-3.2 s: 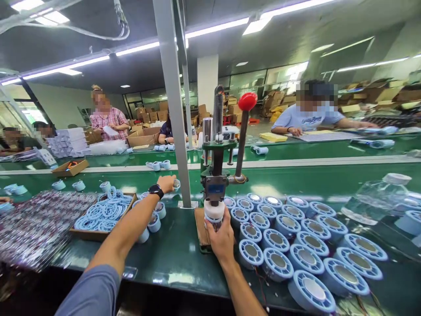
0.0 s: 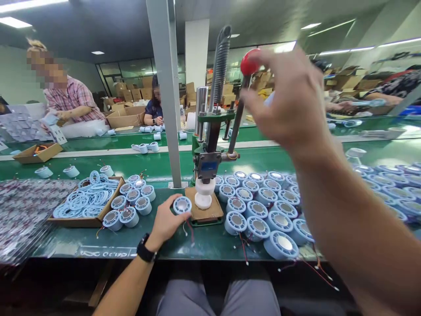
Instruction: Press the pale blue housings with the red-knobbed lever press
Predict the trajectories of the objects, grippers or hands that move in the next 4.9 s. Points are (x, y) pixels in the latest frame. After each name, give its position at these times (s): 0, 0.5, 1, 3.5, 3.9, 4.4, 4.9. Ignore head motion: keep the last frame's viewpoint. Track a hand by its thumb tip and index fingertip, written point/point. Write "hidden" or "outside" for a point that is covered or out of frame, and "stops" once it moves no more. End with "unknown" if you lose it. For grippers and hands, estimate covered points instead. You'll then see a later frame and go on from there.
red-knobbed press lever: (251, 63) (248, 65) (320, 190) (250, 69) stops
pale blue housing: (182, 207) (204, 198) (353, 236) stops
pale blue housing: hidden hidden hidden (178, 206) (178, 206) (181, 225) (185, 230)
pale blue slotted ring: (182, 205) hidden hidden (345, 228) stops
pale blue slotted ring: hidden hidden hidden (160, 224) (162, 229) (156, 235) (156, 230)
left hand: (188, 215)/(184, 198) (213, 200)/(208, 188) (144, 212)/(146, 198) (160, 230)/(159, 217) (161, 236)/(161, 220) (161, 241)/(154, 216) (158, 238)/(159, 216)
right hand: (241, 100)/(237, 76) (254, 42)/(232, 59) (279, 179)/(267, 177) (367, 251)/(399, 248) (269, 236)/(277, 216) (180, 233)/(171, 231) (184, 238)/(182, 220)

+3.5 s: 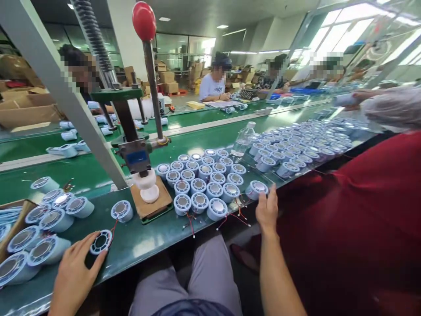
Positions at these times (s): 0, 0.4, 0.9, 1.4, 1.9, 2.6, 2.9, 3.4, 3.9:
red-knobbed press lever: (144, 21) (144, 21) (144, 21) (144, 21) (144, 21) (145, 29) (150, 38) (196, 221) hidden
pale blue housing: (122, 211) (122, 211) (126, 232) (130, 236) (123, 245) (118, 206) (145, 193) (148, 194) (236, 189)
pale blue slotted ring: (101, 242) (98, 250) (88, 262) (87, 255) (123, 242) (118, 204) hidden hidden hidden
left hand: (102, 250)/(99, 235) (103, 257)/(101, 237) (104, 262)/(88, 237) (98, 262)/(96, 235) (127, 251)/(120, 222) (131, 210)/(124, 196) (154, 191)/(148, 180) (155, 198)/(143, 177) (123, 199)/(116, 177)
right hand: (259, 193)/(271, 184) (203, 209)/(206, 190) (125, 242)/(112, 246) (130, 246)/(124, 228) (134, 249)/(128, 222) (137, 46)/(127, 25) (128, 23)/(121, 37) (199, 204)/(180, 202) unknown

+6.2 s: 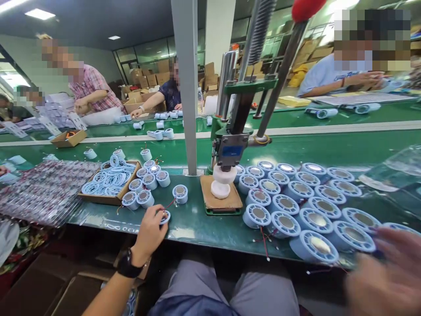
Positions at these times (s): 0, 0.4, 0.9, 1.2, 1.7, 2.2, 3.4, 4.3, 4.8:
red-knobbed press lever: (308, 8) (308, 8) (308, 8) (308, 8) (308, 8) (308, 8) outside outside outside
pale blue housing: (180, 194) (178, 193) (192, 219) (193, 217) (193, 218) (192, 216) (221, 187) stops
pale blue slotted ring: (164, 217) (169, 220) (192, 216) (193, 215) (193, 216) (192, 214) hidden hidden hidden
left hand: (163, 218)/(166, 217) (167, 228)/(170, 210) (192, 224)/(184, 199) (194, 222)/(187, 198) (194, 221)/(187, 195) (198, 218)/(192, 202) (170, 144)/(169, 139) (177, 183)/(170, 181) (115, 192)/(118, 194)
right hand: (311, 236)/(327, 210) (175, 198)/(174, 187) (197, 228)/(195, 203) (197, 226)/(198, 201) (198, 226)/(200, 198) (233, 186)/(223, 159) outside/(357, 75) (274, 73)/(302, 11) (215, 183)/(236, 168)

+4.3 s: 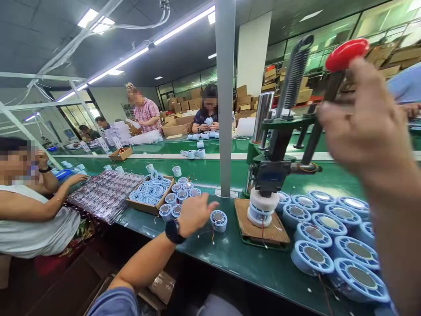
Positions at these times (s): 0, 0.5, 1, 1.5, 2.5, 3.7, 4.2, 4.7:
red-knobbed press lever: (347, 55) (350, 54) (350, 54) (350, 54) (350, 54) (342, 54) (347, 53) (354, 52)
pale blue housing: (261, 213) (261, 213) outside outside outside outside outside hidden
pale blue housing: (219, 220) (219, 220) (219, 220) (219, 220) (234, 249) (261, 214) stops
pale blue housing: (176, 171) (176, 171) (176, 171) (176, 171) (176, 171) (176, 171) (176, 171) (206, 173)
pale blue slotted ring: hidden hidden hidden (200, 234) (216, 238) hidden hidden hidden
left hand: (213, 202)/(205, 199) (156, 202)/(157, 204) unknown
right hand: (318, 113)/(343, 68) (255, 208)/(280, 195) outside outside (232, 256)/(235, 231) (340, 37)/(313, 64) unknown

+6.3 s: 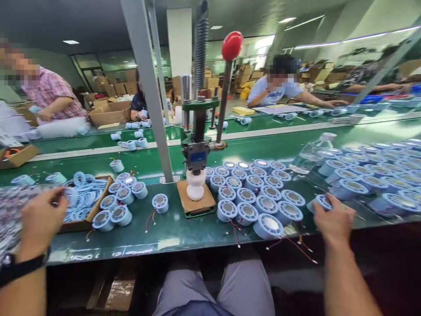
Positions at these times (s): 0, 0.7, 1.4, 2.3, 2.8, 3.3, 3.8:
red-knobbed press lever: (232, 46) (232, 46) (232, 46) (232, 46) (232, 48) (229, 54) (310, 155)
pale blue housing: (321, 205) (315, 203) (306, 202) (306, 202) hidden hidden hidden
pale blue housing: (160, 203) (160, 206) (180, 225) (179, 226) (175, 199) (195, 190) (195, 188)
pale blue slotted ring: (324, 202) hidden hidden (313, 198) hidden hidden hidden
pale blue slotted ring: hidden (141, 238) (159, 225) (178, 222) (175, 197) hidden hidden
right hand: (316, 196)/(321, 188) (155, 212)/(151, 203) (176, 233)/(169, 220) (179, 232)/(180, 206) (228, 78)/(228, 46) (234, 28)/(218, 51) (252, 117)/(242, 105)

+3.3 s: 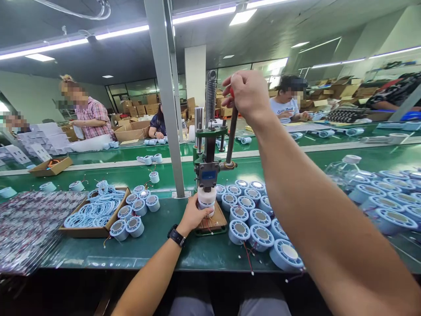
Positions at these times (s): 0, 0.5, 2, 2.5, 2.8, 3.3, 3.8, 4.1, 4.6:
red-knobbed press lever: (237, 90) (315, 180) (238, 91) stops
pale blue housing: (207, 207) (207, 204) (214, 229) hidden hidden hidden (323, 239) (323, 239) hidden
pale blue housing: hidden hidden (173, 213) (174, 213) (174, 213) (169, 217) (185, 243) stops
pale blue slotted ring: hidden hidden (215, 227) hidden hidden hidden (325, 236) (325, 236) hidden
pale blue slotted ring: hidden hidden hidden hidden (94, 221) (156, 244) (157, 239) (184, 238) (183, 239)
left hand: (214, 210)/(209, 194) (213, 214)/(206, 191) (175, 211)/(163, 211) (84, 218)/(84, 217) (94, 221)/(95, 216) (154, 250)/(158, 233) (161, 248)/(158, 226) (186, 249)/(184, 223) (188, 245)/(184, 227)
right hand: (238, 77)/(226, 90) (254, 145)/(246, 134) (208, 228)/(221, 211) unknown

